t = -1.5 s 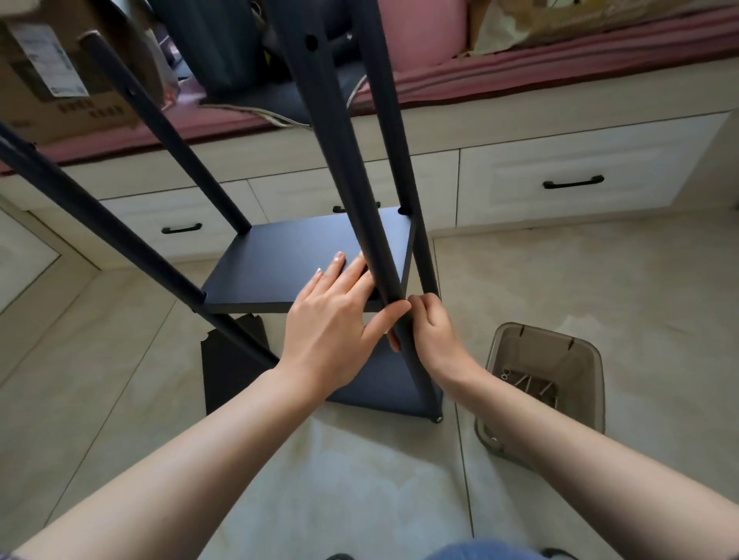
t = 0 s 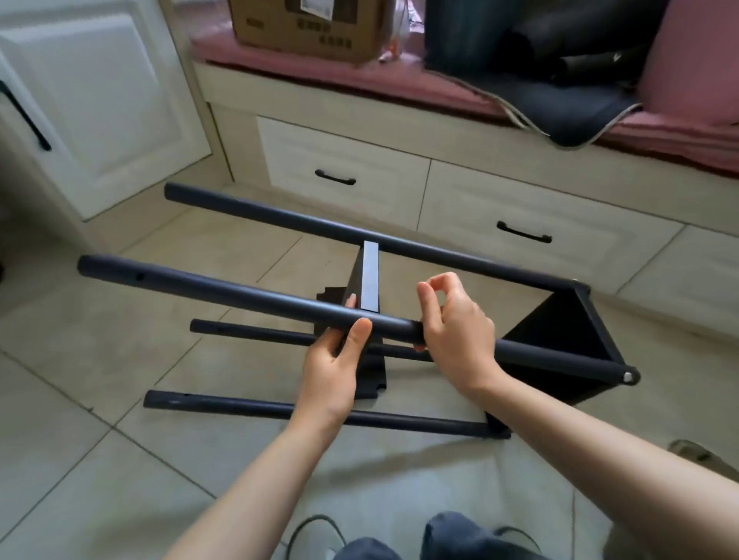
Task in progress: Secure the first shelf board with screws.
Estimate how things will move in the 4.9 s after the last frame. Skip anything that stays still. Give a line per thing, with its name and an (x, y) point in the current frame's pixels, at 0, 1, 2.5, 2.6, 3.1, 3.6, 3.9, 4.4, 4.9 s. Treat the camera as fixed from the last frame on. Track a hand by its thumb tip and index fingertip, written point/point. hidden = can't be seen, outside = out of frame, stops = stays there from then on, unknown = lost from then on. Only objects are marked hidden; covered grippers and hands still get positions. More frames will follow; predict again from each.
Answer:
black metal shelf rack: (367, 312) (351, 369) (343, 371) (344, 375) (352, 389) stops
left hand: (366, 321)/(360, 295) (355, 418)/(308, 442) (348, 444)/(344, 397) (348, 455)/(347, 401) (349, 472)/(353, 412) (347, 478)/(352, 416) stops
right hand: (421, 284)/(424, 292) (399, 350)/(407, 356) (343, 405)/(338, 405) (340, 406)/(336, 407) (343, 434)/(344, 433) (340, 441)/(341, 447) stops

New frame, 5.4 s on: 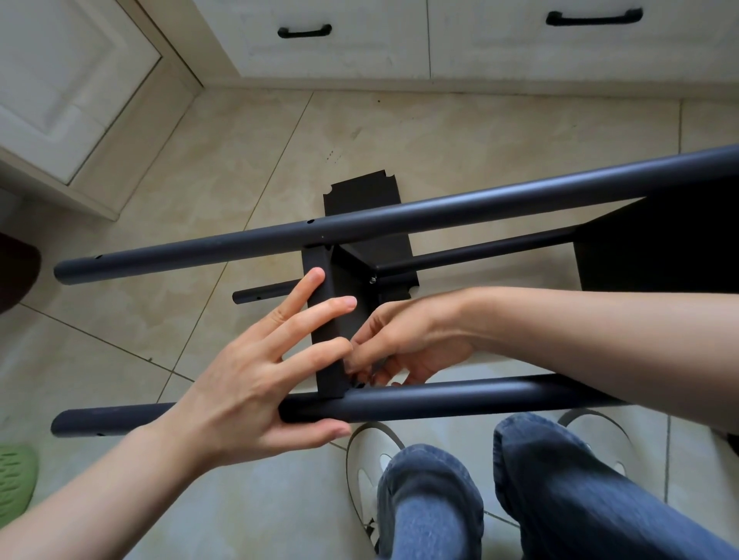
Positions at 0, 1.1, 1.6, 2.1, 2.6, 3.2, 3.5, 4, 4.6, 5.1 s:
black metal shelf rack: (348, 315) (349, 311) (349, 306) (350, 305) (349, 304) (350, 303) (350, 304) (350, 300) (349, 302) (344, 303)
left hand: (355, 415)/(353, 345) (355, 409)/(352, 341) (355, 399)/(350, 337) (356, 400)/(352, 335) (356, 398)/(353, 334) (356, 396)/(352, 333) (356, 395)/(351, 334) (354, 392)/(347, 333) (355, 392)/(348, 323) (361, 407)/(348, 335)
right hand: (342, 373)/(346, 382) (343, 365)/(348, 376) (340, 361)/(346, 377) (341, 360)/(342, 372) (337, 362)/(338, 369) (341, 357)/(337, 368) (341, 361)/(348, 369) (343, 356)/(340, 365) (364, 350)/(357, 356) (431, 201)/(417, 181)

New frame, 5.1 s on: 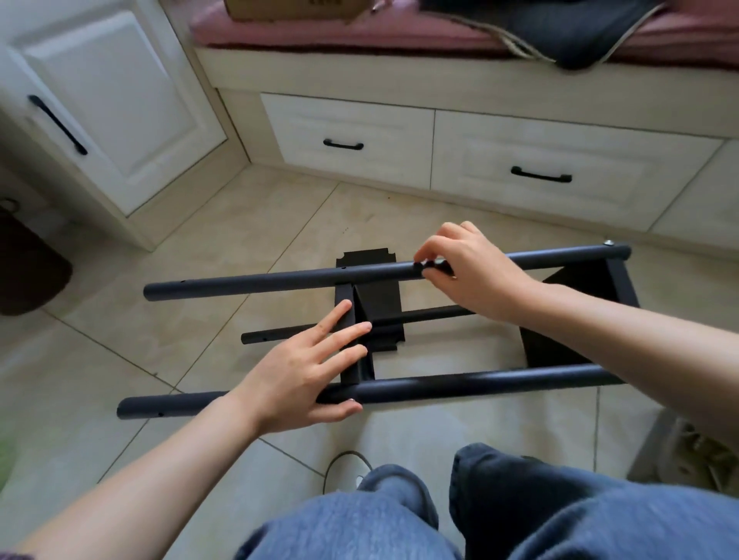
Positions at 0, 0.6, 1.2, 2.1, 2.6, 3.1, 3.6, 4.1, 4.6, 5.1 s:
black metal shelf rack: (360, 323) (354, 333) (364, 308) (504, 181) (568, 221) (551, 244) (536, 255) (533, 256) (540, 256) (551, 261)
left hand: (361, 397)/(358, 348) (325, 401)/(313, 408) (345, 335)/(317, 334) (457, 217)/(449, 186) (497, 265)/(504, 223) (475, 305)/(445, 245) (544, 372)/(595, 295) (544, 341)/(593, 277) (580, 378)/(594, 283) (636, 392)/(584, 291)
right hand: (424, 267)/(417, 255) (420, 267)/(408, 255) (447, 246)/(432, 233) (578, 298)/(582, 264) (597, 362)/(602, 335) (569, 383)/(570, 350) (561, 405)/(563, 385) (565, 399)/(568, 383) (560, 400)/(560, 371) (565, 396)/(566, 362)

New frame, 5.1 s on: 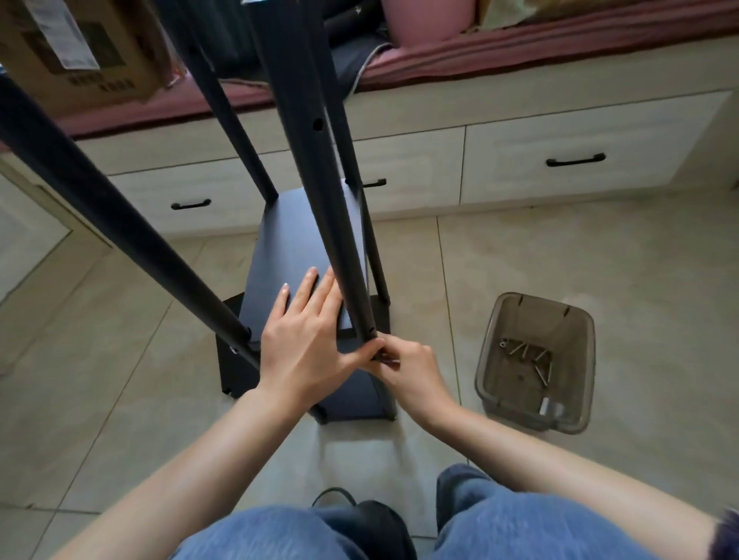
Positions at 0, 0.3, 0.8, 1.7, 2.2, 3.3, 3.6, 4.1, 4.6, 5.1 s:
black metal shelf rack: (306, 260) (312, 253) (320, 241) (322, 242) (324, 245) (311, 245) stops
silver screw: hidden hidden hidden hidden hidden (486, 358) (416, 324) (384, 318) (383, 317) (378, 313)
left hand: (383, 335)/(342, 273) (380, 331)/(339, 275) (381, 315)/(343, 264) (379, 312)/(340, 264) (379, 310)/(342, 264) (381, 314)/(347, 262) (382, 316)/(344, 257) stops
right hand: (359, 358)/(358, 332) (382, 365)/(376, 333) (515, 341)/(515, 339) (511, 353)/(504, 351) (487, 372)/(489, 361) (487, 355)/(488, 356) (423, 335)/(426, 325) (390, 332)/(393, 321) (388, 328)/(391, 322) (380, 322)/(382, 314)

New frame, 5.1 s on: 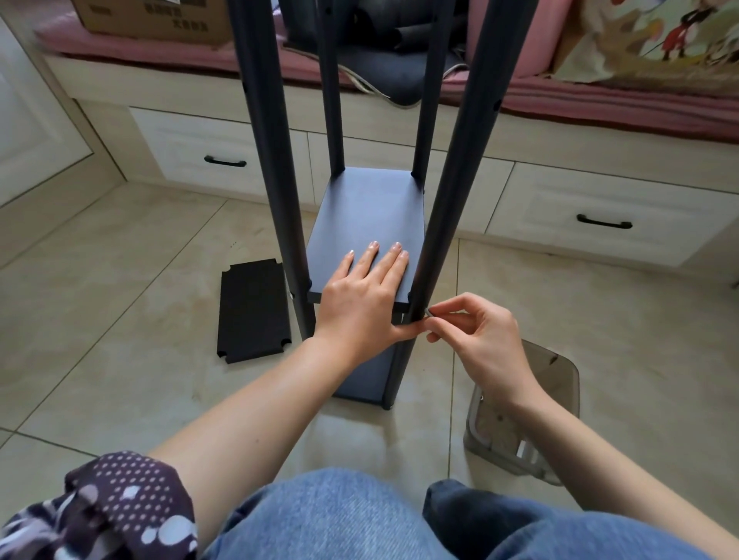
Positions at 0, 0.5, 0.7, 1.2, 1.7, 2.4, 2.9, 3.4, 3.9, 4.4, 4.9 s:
left hand: (431, 320)/(398, 251) (410, 321)/(402, 248) (385, 317)/(386, 295) (401, 286)/(404, 297) (394, 285)/(409, 297) (392, 283)/(405, 294) (388, 284)/(405, 299) (387, 286)/(402, 301) (392, 291)/(401, 295) (390, 287)/(402, 303) (389, 287)/(402, 302)
right hand: (427, 322)/(431, 315) (422, 326)/(415, 273) (422, 331)/(413, 278) (424, 332)/(416, 286) (431, 333)/(430, 284) (426, 332)/(430, 296) (426, 333)/(428, 310) (425, 332)/(429, 312) (423, 326)/(428, 307) (426, 338)/(430, 309) (429, 337)/(432, 305)

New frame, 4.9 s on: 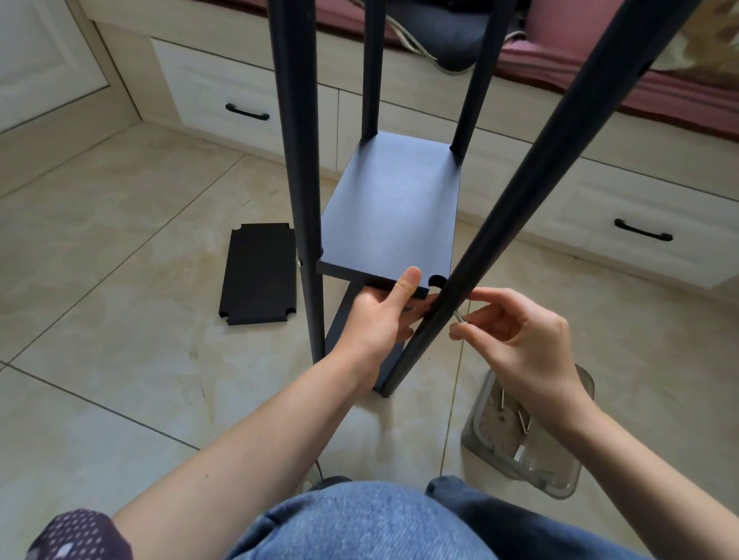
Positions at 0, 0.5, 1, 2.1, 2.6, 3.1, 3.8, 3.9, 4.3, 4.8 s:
black metal shelf rack: (393, 209) (393, 209) (396, 212) (398, 212) (399, 215) (400, 218) (408, 212) stops
silver screw: (458, 316) (455, 315) (456, 316) (457, 320) hidden hidden (443, 315) (446, 315) hidden hidden
left hand: (417, 269)/(425, 287) (416, 269)/(425, 287) (420, 276)/(427, 290) (415, 271)/(426, 295) (418, 277)/(426, 294) (420, 282)/(432, 287) (419, 319)/(410, 277) (439, 338)/(429, 267) (457, 317)/(442, 244) (456, 310)/(436, 243)
right hand: (454, 330)/(463, 295) (453, 325)/(459, 306) (452, 328)/(461, 304) (449, 333)/(461, 308) (442, 325)/(442, 293) (433, 321)/(433, 282) (442, 309)/(437, 286) (465, 293)/(452, 279) (445, 253)/(417, 276) (469, 267)/(444, 284)

